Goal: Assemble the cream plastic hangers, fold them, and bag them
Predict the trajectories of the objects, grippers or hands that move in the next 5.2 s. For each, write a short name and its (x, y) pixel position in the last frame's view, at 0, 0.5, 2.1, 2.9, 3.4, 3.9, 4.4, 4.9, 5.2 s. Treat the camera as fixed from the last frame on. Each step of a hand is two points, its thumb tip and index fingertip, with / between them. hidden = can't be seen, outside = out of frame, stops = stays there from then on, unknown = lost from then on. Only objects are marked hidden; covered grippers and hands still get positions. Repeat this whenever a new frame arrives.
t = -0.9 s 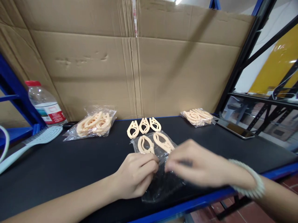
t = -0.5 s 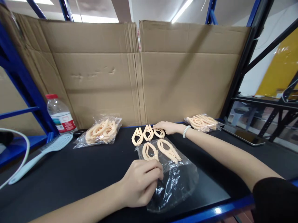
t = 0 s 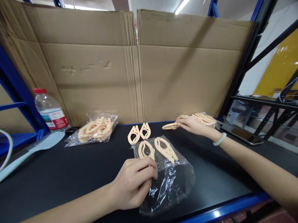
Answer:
cream folding hanger: (171, 126) (195, 169) (163, 148) stops
cream folding hanger: (145, 131) (145, 131) (151, 132) (172, 169) (153, 156) (146, 148) stops
cream folding hanger: (134, 135) (134, 135) (134, 135) (134, 135) (134, 135) (134, 135) (133, 136) (141, 133) (139, 132)
clear plastic bag: (164, 173) (164, 172) (159, 169) (160, 168) (159, 168) (164, 170) stops
left hand: (149, 176)/(157, 182) (153, 177)/(160, 176) (145, 172)/(153, 182) (149, 167)/(157, 171) (149, 168)/(157, 170) (148, 168)/(155, 173) (147, 170)/(153, 175) (150, 167)/(156, 174) (149, 168)/(155, 176)
right hand: (179, 124)/(175, 126) (199, 168)/(200, 165) (159, 131)/(154, 131) (180, 174)/(179, 178) (161, 174)/(154, 170) (163, 141)/(157, 145) (139, 132)/(129, 133) (147, 133)/(146, 127) (143, 137)/(144, 133)

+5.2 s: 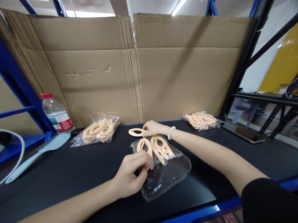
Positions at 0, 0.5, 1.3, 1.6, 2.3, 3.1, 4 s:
cream folding hanger: (138, 132) (160, 116) (160, 149) (158, 143) (155, 143) stops
clear plastic bag: (162, 166) (161, 165) (155, 163) (154, 157) (152, 152) (150, 152) (148, 149)
left hand: (147, 166)/(152, 173) (146, 164)/(152, 171) (144, 160)/(151, 165) (142, 155)/(148, 160) (132, 166)/(131, 170) (132, 161)/(135, 164) (129, 164)/(136, 164)
right hand: (143, 137)/(144, 133) (170, 119)/(166, 118) (163, 170)/(162, 171) (169, 156)/(170, 160) (174, 156)/(176, 155) (168, 147)/(169, 149) (170, 145)/(164, 147)

